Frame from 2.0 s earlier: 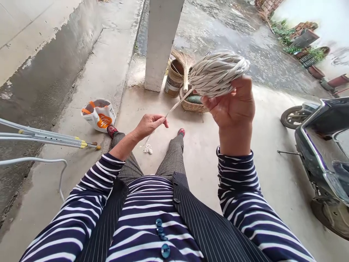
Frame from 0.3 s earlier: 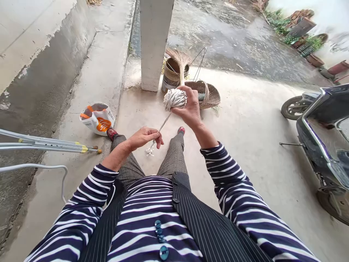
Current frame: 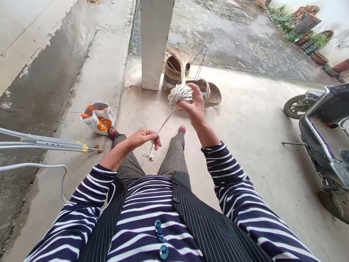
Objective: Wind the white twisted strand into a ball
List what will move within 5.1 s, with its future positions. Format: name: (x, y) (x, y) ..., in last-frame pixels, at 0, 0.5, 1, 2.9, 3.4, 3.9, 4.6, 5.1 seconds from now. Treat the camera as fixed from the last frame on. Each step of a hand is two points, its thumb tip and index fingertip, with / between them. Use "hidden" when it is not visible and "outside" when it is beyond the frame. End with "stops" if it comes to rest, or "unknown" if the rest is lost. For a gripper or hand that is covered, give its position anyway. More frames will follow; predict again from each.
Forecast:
ball of white twisted strand: (181, 95) (162, 130) (166, 133) outside outside outside (179, 87) (205, 74)
left hand: (163, 135)/(158, 146) (155, 120)/(152, 129) (158, 123)/(156, 129) (161, 96)/(158, 103) (143, 117)/(144, 118) (139, 124)/(141, 120) (169, 104)/(170, 114) (163, 135)/(163, 137)
right hand: (173, 106)/(177, 86) (165, 134)/(158, 122) (170, 136)/(161, 120) unknown

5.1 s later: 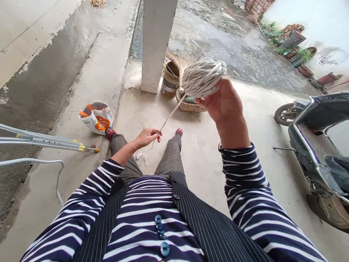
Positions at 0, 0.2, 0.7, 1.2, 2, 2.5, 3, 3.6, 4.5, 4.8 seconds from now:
ball of white twisted strand: (203, 78) (219, 70) (176, 98) (178, 100) (163, 135) (176, 114) (187, 94) (174, 122) (207, 75) (213, 45)
left hand: (162, 135)/(162, 137) (160, 139)/(160, 143) (160, 120)/(158, 111) (167, 132)/(164, 139) (157, 126)/(155, 131) (160, 135)/(158, 141) (166, 124)/(163, 132) (164, 120)/(160, 124) (179, 66)/(175, 79) (176, 63)/(171, 75)
right hand: (208, 80)/(208, 70) (227, 74)/(230, 60) (180, 104)/(180, 82) (174, 110)/(178, 91) (170, 140)/(162, 123) (176, 118)/(179, 106) (179, 104)/(187, 86) (177, 127)/(168, 114) (227, 76)/(206, 55) (222, 60)/(221, 27)

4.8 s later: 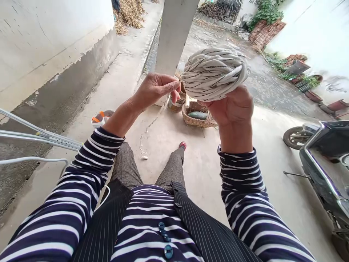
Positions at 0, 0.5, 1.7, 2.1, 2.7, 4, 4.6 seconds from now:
ball of white twisted strand: (214, 74) (217, 66) (227, 46) (212, 61) (172, 130) (205, 89) (185, 138)
left hand: (184, 85)/(179, 93) (177, 100)/(171, 111) (169, 127)/(164, 137) (174, 118)/(165, 128) (170, 118)/(166, 121) (186, 123)/(176, 130) (182, 124)/(176, 127)
right hand: (220, 86)/(219, 63) (218, 77)/(222, 66) unknown

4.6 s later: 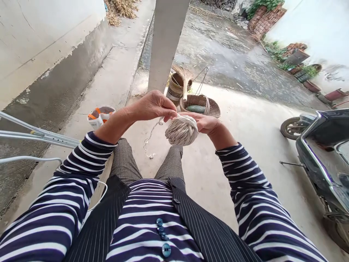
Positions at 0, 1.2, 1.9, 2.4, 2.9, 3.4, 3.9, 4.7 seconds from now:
ball of white twisted strand: (182, 130) (199, 76) (184, 124) (195, 97) (174, 129) (179, 122) (186, 107) (186, 108)
left hand: (178, 116)/(173, 119) (174, 114)/(168, 120) (173, 111)/(167, 116) (174, 125)/(167, 131) (167, 121)/(161, 127) (167, 117)/(162, 123) (166, 118)/(161, 127) (167, 117)/(161, 127)

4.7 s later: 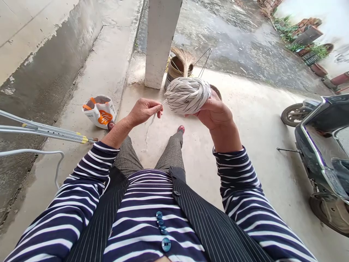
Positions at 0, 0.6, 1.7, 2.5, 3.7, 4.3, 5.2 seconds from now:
ball of white twisted strand: (188, 95) (187, 96) (187, 90) (178, 131) (173, 120) (180, 126) (178, 92)
left hand: (167, 107)/(160, 117) (166, 107)/(160, 117) (173, 121)/(167, 129) (165, 121)/(161, 127) (163, 124)/(159, 130) (163, 132)/(161, 137) (158, 133)/(157, 136)
right hand: (191, 105)/(186, 85) (191, 105)/(186, 84) (181, 104)/(189, 83) (183, 133)/(171, 124) (174, 128)/(170, 117) (188, 126)/(175, 123) (182, 95)/(178, 83)

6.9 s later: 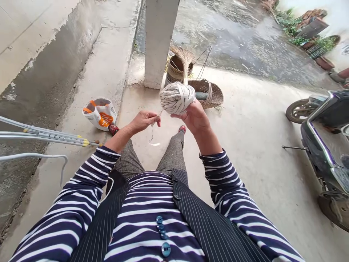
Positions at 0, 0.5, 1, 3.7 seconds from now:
ball of white twisted strand: (177, 98) (178, 100) (166, 129) (162, 124)
left hand: (162, 119)/(160, 126) (162, 132)/(161, 139) (158, 127)/(154, 134) (150, 127)/(150, 133)
right hand: (182, 106)/(181, 92) (178, 106)/(182, 96) (168, 134)/(167, 122) unknown

